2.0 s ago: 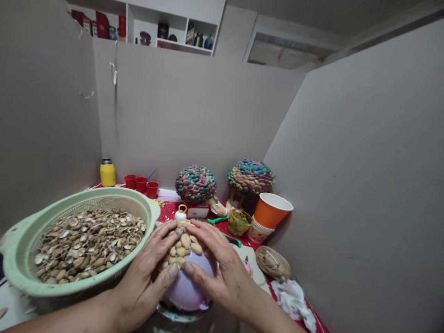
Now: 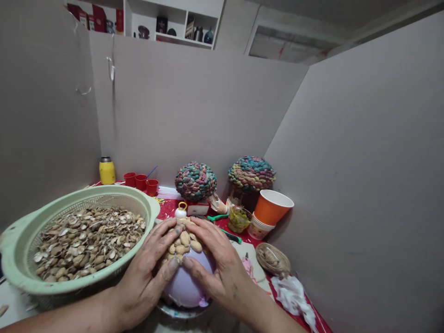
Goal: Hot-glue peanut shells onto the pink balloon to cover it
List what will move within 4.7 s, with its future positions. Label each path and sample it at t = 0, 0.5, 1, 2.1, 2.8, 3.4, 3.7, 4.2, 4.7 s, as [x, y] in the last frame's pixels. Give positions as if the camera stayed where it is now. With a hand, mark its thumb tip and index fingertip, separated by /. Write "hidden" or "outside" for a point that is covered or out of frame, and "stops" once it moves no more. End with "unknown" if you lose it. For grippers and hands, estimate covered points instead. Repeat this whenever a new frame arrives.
right hand: [186, 259]/[184, 226] [186, 259]/[184, 226] [192, 251]/[184, 227] stops

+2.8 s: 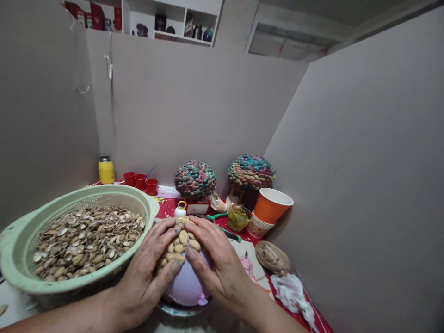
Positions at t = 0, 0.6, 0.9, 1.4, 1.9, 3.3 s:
pink balloon partly covered in shells: [185, 264] [185, 264] [185, 263] [185, 264] [185, 263] [181, 253]
right hand: [189, 252]/[184, 226] [188, 252]/[183, 227] [187, 252]/[184, 226] [188, 252]/[184, 226] [188, 250]/[184, 225] [273, 313]/[252, 292]

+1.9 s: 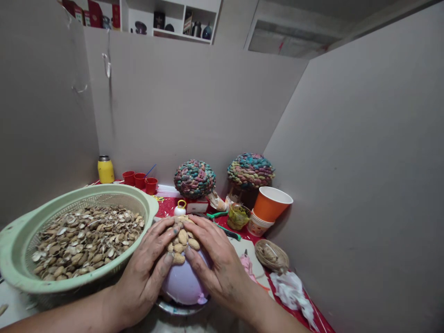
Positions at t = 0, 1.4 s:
pink balloon partly covered in shells: [185, 262] [181, 251]
right hand: [188, 249]/[183, 224] [272, 311]/[252, 290]

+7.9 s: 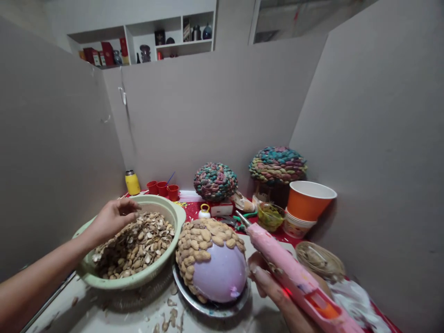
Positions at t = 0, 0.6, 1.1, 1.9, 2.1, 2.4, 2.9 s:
peanut shell: [137, 212] [180, 237] [221, 247] [222, 242] stops
left hand: [143, 218]/[140, 211] [179, 234]/[176, 227] [208, 260]/[224, 250] [212, 253]/[228, 246] [211, 252]/[228, 245] [210, 250]/[226, 243] [211, 251]/[221, 239]
right hand: [255, 264]/[255, 274] [258, 266]/[251, 271] [261, 265]/[256, 276] [263, 269]/[262, 280] [263, 269]/[261, 279] [263, 269]/[258, 275] [258, 267]/[246, 261]

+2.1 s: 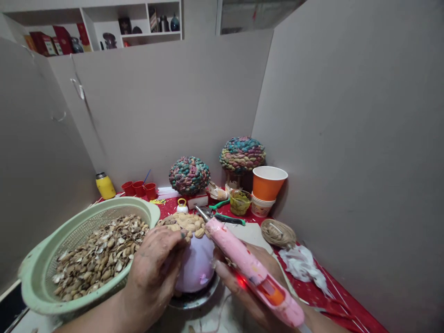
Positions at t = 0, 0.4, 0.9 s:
right hand: [221, 258]/[219, 269] [220, 259]/[216, 265] [217, 257]/[208, 253]

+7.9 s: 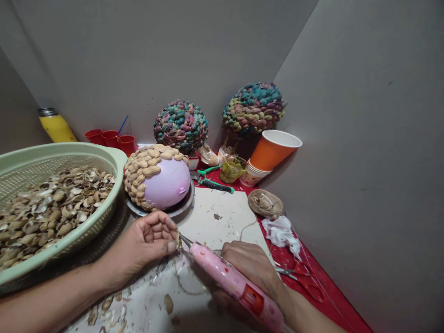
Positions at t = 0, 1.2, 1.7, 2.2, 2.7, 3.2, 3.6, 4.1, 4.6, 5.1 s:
pink hot glue gun: [230, 280] [228, 278] [227, 278] [227, 279] [226, 282] [226, 284] [228, 282] [227, 282] [228, 283] [231, 291]
left hand: [183, 244]/[174, 231] [179, 242]/[173, 229] [180, 240]/[173, 228] stops
right hand: [213, 294]/[232, 290] [210, 284]/[228, 281] [205, 283]/[227, 280] [207, 284]/[226, 278] [210, 288]/[226, 282] [208, 291]/[228, 284] [212, 292]/[228, 282] [213, 295]/[231, 285] [213, 291]/[231, 285] [215, 300]/[235, 292]

